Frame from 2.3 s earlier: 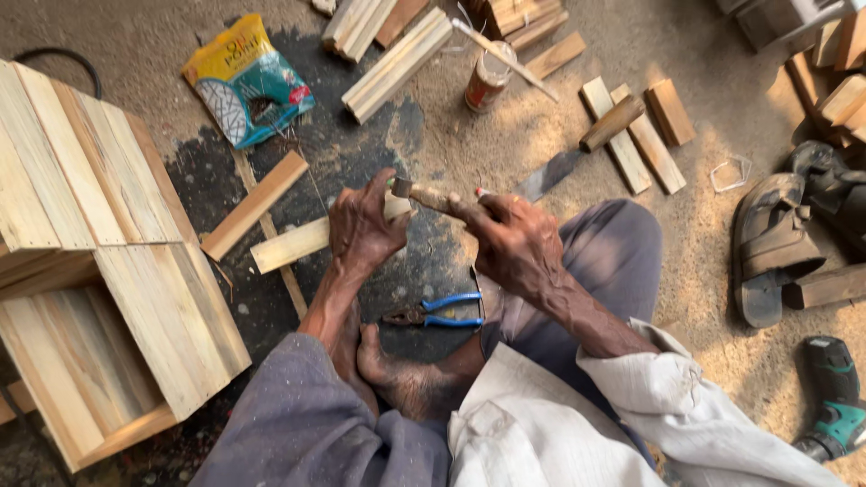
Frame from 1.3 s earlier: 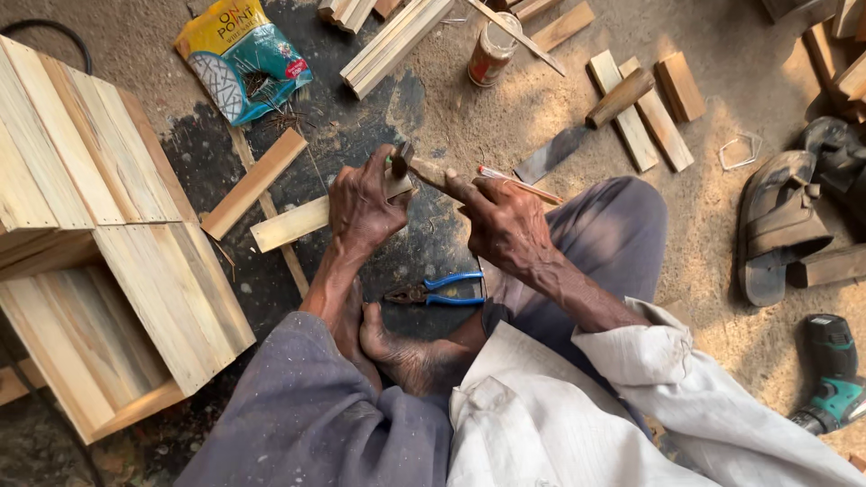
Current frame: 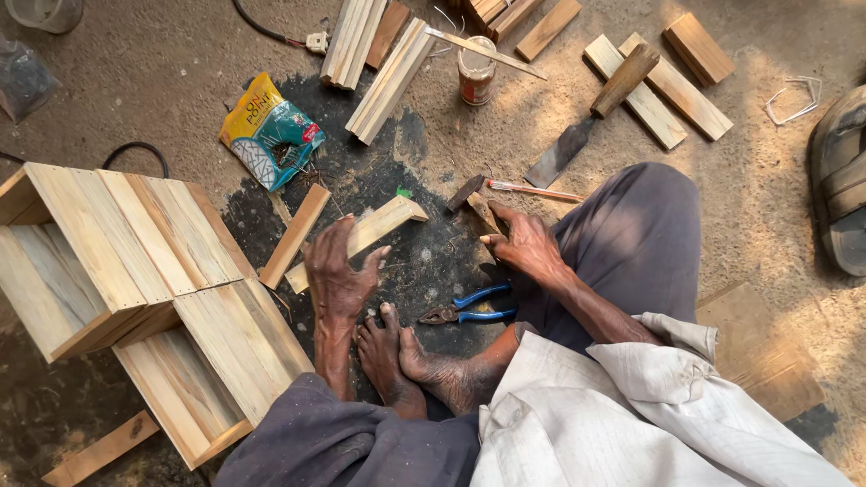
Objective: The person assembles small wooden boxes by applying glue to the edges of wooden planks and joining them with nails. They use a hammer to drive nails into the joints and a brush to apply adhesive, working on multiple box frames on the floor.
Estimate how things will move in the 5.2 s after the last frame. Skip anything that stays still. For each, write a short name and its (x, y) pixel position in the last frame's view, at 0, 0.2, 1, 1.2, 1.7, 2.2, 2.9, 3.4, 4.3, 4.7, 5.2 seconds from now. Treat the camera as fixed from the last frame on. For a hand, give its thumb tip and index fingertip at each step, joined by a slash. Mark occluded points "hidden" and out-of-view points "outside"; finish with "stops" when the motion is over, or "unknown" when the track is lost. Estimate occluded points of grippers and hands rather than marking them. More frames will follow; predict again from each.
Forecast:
wooden-handled hammer: (482, 211) (484, 212) (473, 221) (472, 223) (484, 214) (499, 220) (518, 259) (518, 259) (490, 228) (472, 187) (432, 188)
U-shaped wooden frame: (365, 233) (371, 229) (367, 244) (367, 242) (371, 239) (386, 232) (405, 243) (404, 233) (372, 251) stops
left hand: (384, 253)/(352, 218) (377, 251)/(346, 223) (437, 218)/(418, 186) (438, 214)/(420, 182) (441, 211)/(424, 181) (324, 255)/(287, 247) (377, 279)/(343, 253) (371, 270)/(355, 255) (458, 211)/(441, 183) (468, 218)/(447, 197) (460, 214)/(452, 196)
right hand: (490, 240)/(490, 209) (486, 239)/(487, 201) (488, 240)/(500, 189) (488, 239)/(499, 187) (497, 232)/(508, 181) (527, 221)/(522, 172) (463, 205)/(453, 135) (457, 211)/(440, 182) (498, 257)/(505, 220) (509, 246)/(515, 191) (507, 245)/(482, 208)

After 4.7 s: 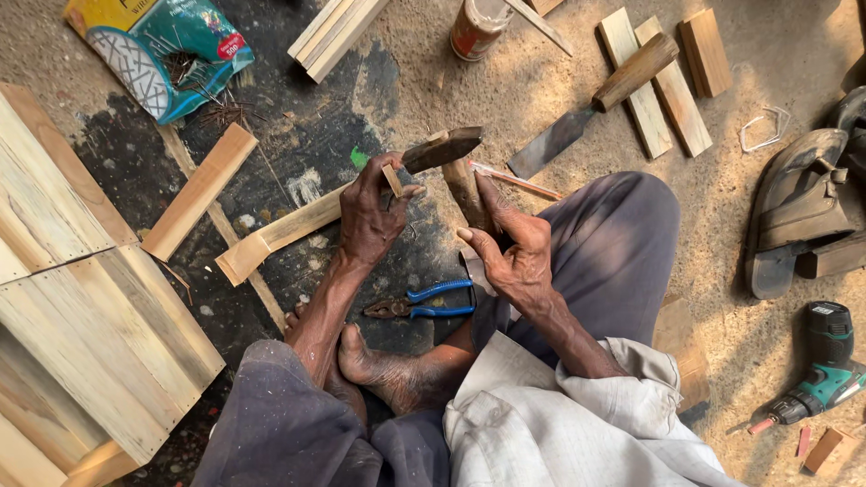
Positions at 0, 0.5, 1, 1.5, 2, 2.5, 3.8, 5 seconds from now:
wooden-handled hammer: (461, 185) (431, 197) (424, 192) (470, 178) (456, 178) (516, 161) (303, 243) (449, 256)
U-shaped wooden frame: (309, 218) (308, 219) (307, 219) (299, 219) (286, 222) (342, 199) (359, 186) (339, 220)
left hand: (418, 188)/(398, 160) (408, 181)/(404, 160) (413, 184)/(403, 160) (410, 183)/(392, 161) (378, 190)/(368, 153) (346, 260)/(297, 259) (313, 204)/(297, 183) (350, 236)/(325, 235)
right hand: (465, 231)/(482, 173) (469, 236)/(455, 198) (471, 227)/(446, 195) (484, 225)/(484, 177) (449, 212)/(463, 168) (511, 194)/(548, 136) (373, 234)/(325, 214) (521, 195)/(521, 161)

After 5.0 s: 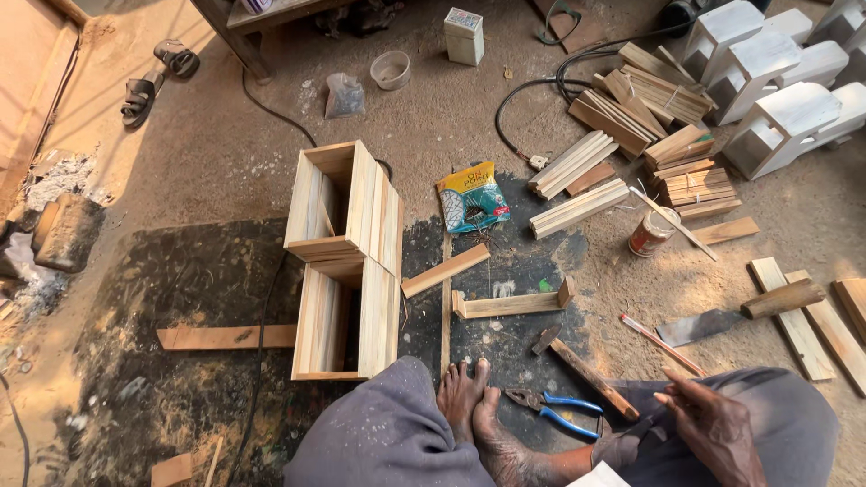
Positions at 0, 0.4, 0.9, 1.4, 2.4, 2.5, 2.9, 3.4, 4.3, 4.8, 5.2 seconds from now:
wooden-handled hammer: (585, 373) (585, 373) (585, 373) (585, 373) (585, 373) (585, 373) (585, 373) (585, 373) (563, 363) stops
U-shaped wooden frame: (513, 304) (513, 304) (513, 304) (513, 304) (513, 304) (506, 298) (519, 264) stops
orange-brown wooden slat: (445, 271) (445, 271) (445, 271) (447, 264) (508, 287) (524, 327) (517, 329) (511, 288) stops
left hand: (492, 358)/(469, 355) (483, 354)/(454, 353) (401, 282)/(409, 267) (436, 291)/(432, 259) (460, 328)/(473, 316) (476, 372)/(493, 354) (479, 372)/(499, 348) (437, 331)/(440, 324) (441, 248)/(444, 238) (437, 256)/(442, 250) (467, 247)/(480, 237)
right hand: (661, 394)/(667, 362) (667, 312)/(664, 290) (654, 302)/(647, 279) (626, 299)/(625, 283) (549, 345)/(548, 287) (558, 334)/(540, 296) (549, 290)/(551, 264) (566, 310)/(562, 266) (583, 411)/(563, 369) (575, 398)/(562, 365) (571, 394)/(562, 364)

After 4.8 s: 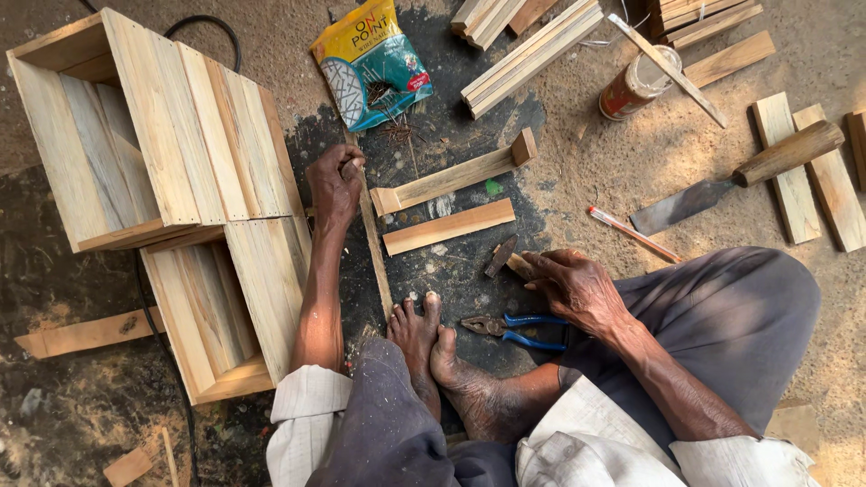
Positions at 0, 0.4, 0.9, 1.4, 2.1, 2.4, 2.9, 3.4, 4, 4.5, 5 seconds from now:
wooden-handled hammer: (525, 269) (525, 269) (524, 269) (522, 269) (521, 267) (521, 267) (519, 271) (591, 244) (577, 238) (546, 231) (533, 230)
left hand: (358, 154)/(362, 145) (393, 133)/(406, 117) (367, 135)/(370, 129) (361, 141)/(365, 137) (333, 140)/(334, 143) (336, 157)/(330, 142) (451, 219)/(456, 215) (495, 204)/(496, 197) (490, 211)/(491, 198) (494, 209)/(492, 188) (496, 207)/(492, 182)
right hand: (538, 283)/(523, 252) (535, 281)/(523, 252) (529, 283)/(520, 254) (529, 282)/(520, 255) (526, 282)/(523, 255) (530, 281)/(526, 254) (542, 310)/(528, 257) (574, 271)/(593, 236) (569, 271)/(595, 222) (552, 264)/(551, 227) (547, 264)/(539, 229)

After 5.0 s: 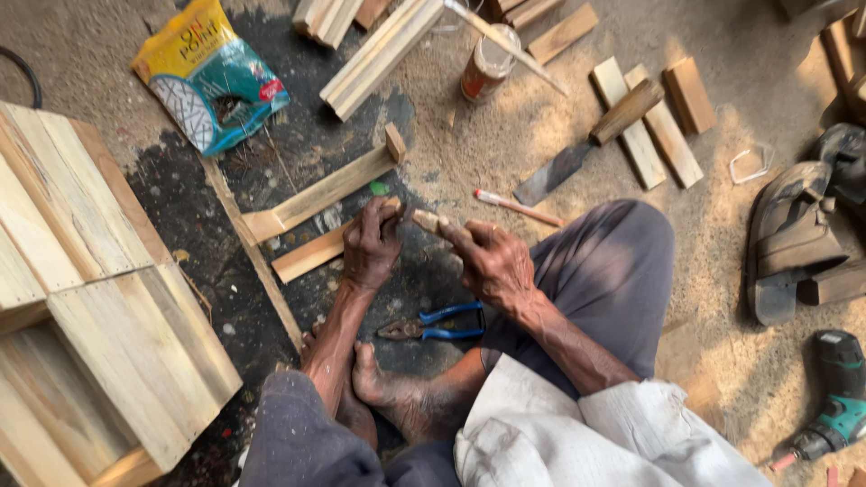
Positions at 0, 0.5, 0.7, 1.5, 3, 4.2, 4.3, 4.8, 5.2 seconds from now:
wooden-handled hammer: (433, 223) (441, 219) (439, 221) (426, 226) (431, 257) stops
left hand: (399, 207)/(388, 182) (402, 206)/(392, 188) (401, 208)/(395, 185) (391, 208)/(392, 183) (253, 173)/(256, 153) (314, 265)/(313, 261) (314, 260)/(313, 256) (308, 243)/(307, 237) (307, 243)/(307, 239)
right hand: (461, 252)/(444, 220) (467, 251)/(454, 217) (459, 249)/(447, 218) (451, 246)/(428, 216) (453, 278)/(435, 244) (455, 270)/(440, 235) (451, 270)/(438, 237) (446, 268)/(434, 230) (445, 270)/(432, 231)

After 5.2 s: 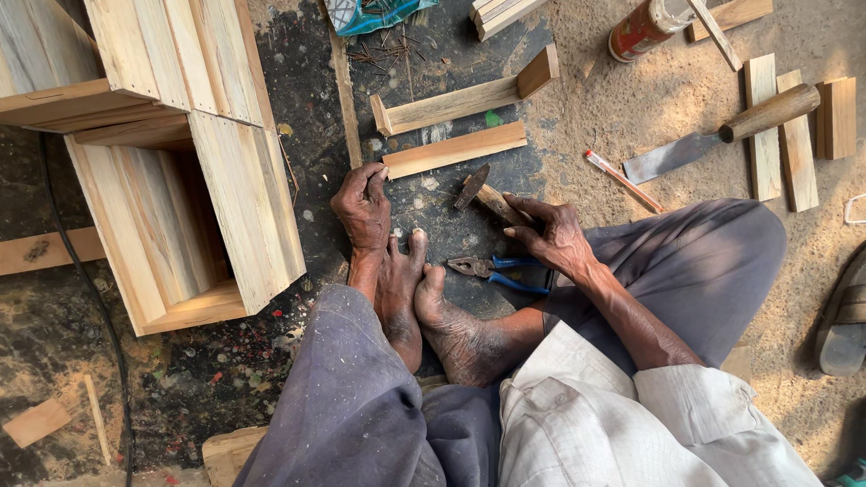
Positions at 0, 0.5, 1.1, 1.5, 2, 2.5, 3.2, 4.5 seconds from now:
wooden-handled hammer: (498, 204) (485, 199) (424, 176) (417, 179) (462, 193) (503, 228) stops
thin wooden glue stick: (710, 24) (710, 24) (710, 24) (710, 24) (710, 24) (710, 24) outside (692, 3)
left hand: (379, 162)/(381, 158) (389, 166)/(383, 153) (396, 161)/(381, 145) (393, 163)/(382, 147) (384, 167)/(378, 162) (360, 168)/(339, 156) (347, 170)/(322, 156) (355, 176)/(333, 160)
right hand: (502, 230)/(501, 188) (505, 226)/(495, 180) (458, 194)/(429, 162) (461, 200)/(428, 167) (478, 225)/(471, 184) (638, 117)/(697, 70) (680, 52)/(682, 39) (658, 28)/(657, 28)

